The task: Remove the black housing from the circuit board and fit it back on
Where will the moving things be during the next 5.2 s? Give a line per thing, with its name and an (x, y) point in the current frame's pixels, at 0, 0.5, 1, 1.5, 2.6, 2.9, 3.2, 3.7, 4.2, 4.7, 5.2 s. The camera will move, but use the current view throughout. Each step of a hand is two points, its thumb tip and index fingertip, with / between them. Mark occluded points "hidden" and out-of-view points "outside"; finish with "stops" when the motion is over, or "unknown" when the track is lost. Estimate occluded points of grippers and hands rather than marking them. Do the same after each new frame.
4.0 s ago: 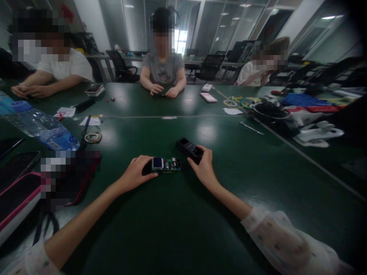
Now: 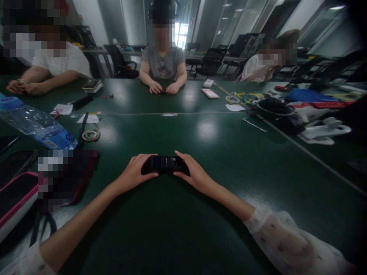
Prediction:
black plastic housing: (166, 163) (166, 164) (166, 163) (171, 158) (191, 147) (190, 148) (190, 147) (181, 146) (173, 154) (169, 159) (166, 161)
left hand: (157, 174)/(158, 156) (157, 174)/(158, 156) (157, 174)/(158, 156) (156, 173)/(155, 155) (156, 172)/(157, 156) (156, 172)/(156, 155) (155, 172)/(156, 155) (155, 172)/(156, 155) (155, 172)/(155, 155) (157, 174)/(154, 150) (157, 174)/(154, 150)
right hand: (176, 174)/(175, 152) (177, 173)/(174, 155) (177, 173)/(176, 155) (180, 168)/(181, 151) (192, 155)/(201, 144) (192, 155)/(200, 144) (192, 155)/(198, 145) (187, 159)/(193, 144) (182, 165)/(185, 148) (179, 169)/(178, 150) (177, 171)/(176, 151)

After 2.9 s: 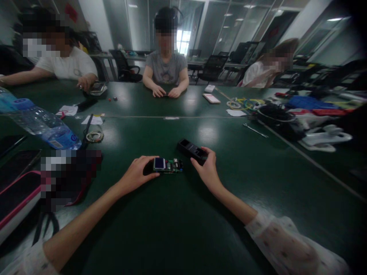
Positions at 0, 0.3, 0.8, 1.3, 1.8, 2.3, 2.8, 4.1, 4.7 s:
black plastic housing: (192, 151) (192, 151) (183, 150) (175, 157) (171, 162) (169, 164) (168, 166) stops
right hand: (194, 159)/(202, 148) (194, 158)/(200, 149) (190, 162)/(195, 147) (184, 168)/(187, 151) (181, 172)/(180, 154) (179, 174)/(179, 154) (179, 175)/(178, 158) stops

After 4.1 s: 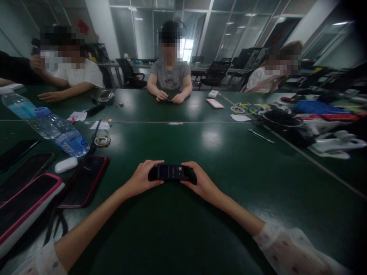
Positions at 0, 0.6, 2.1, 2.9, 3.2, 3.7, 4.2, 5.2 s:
black plastic housing: (173, 173) (173, 173) (177, 167) (198, 155) (199, 156) (198, 156) (186, 156) (177, 165)
left hand: (163, 182)/(164, 162) (162, 182)/(165, 162) (162, 178)/(161, 162) (159, 174)/(160, 159) (160, 174)/(159, 160) stops
right hand: (184, 182)/(183, 165) (184, 182)/(183, 165) (185, 177)/(187, 161) (198, 163)/(207, 154) (197, 164)/(209, 152) (199, 163)/(206, 153) (193, 167)/(196, 153) (189, 173)/(186, 158)

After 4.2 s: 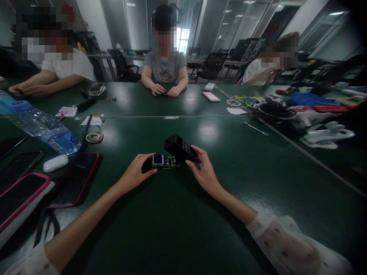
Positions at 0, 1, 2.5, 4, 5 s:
black plastic housing: (181, 150) (172, 159) (168, 164) (189, 148) (187, 148)
right hand: (188, 161)/(192, 146) (185, 167)/(181, 152) (180, 173)/(178, 155) (191, 158)/(199, 148) (191, 158)/(197, 146)

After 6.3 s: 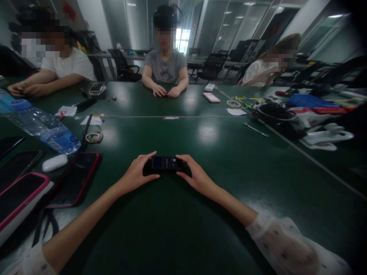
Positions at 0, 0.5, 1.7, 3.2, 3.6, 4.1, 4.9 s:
black plastic housing: (167, 163) (167, 168) (168, 169) (168, 164) (168, 163) (178, 152) (194, 149)
right hand: (180, 173)/(177, 157) (180, 175)/(175, 161) (179, 177)/(176, 160) (180, 171)/(177, 156) (180, 172)/(176, 156) (187, 162)/(189, 147) (196, 157)/(205, 144)

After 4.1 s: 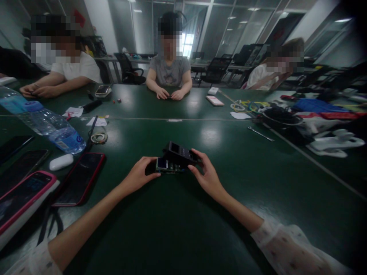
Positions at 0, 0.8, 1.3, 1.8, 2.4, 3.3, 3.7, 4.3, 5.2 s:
black plastic housing: (181, 154) (197, 152) (196, 153) (193, 149) (175, 160) (171, 167) (170, 171) (171, 174) (170, 170)
left hand: (159, 174)/(159, 159) (158, 172)/(157, 157) (158, 172)/(158, 157) (157, 172)/(157, 157) (159, 174)/(158, 159) (161, 178)/(161, 156) (162, 180)/(163, 160) stops
right hand: (191, 165)/(193, 150) (199, 160)/(209, 147) (199, 160)/(206, 149) (196, 160)/(202, 148) (187, 170)/(187, 154) (183, 176)/(180, 161) (183, 179)/(179, 166) (181, 182)/(178, 163) (181, 178)/(179, 162)

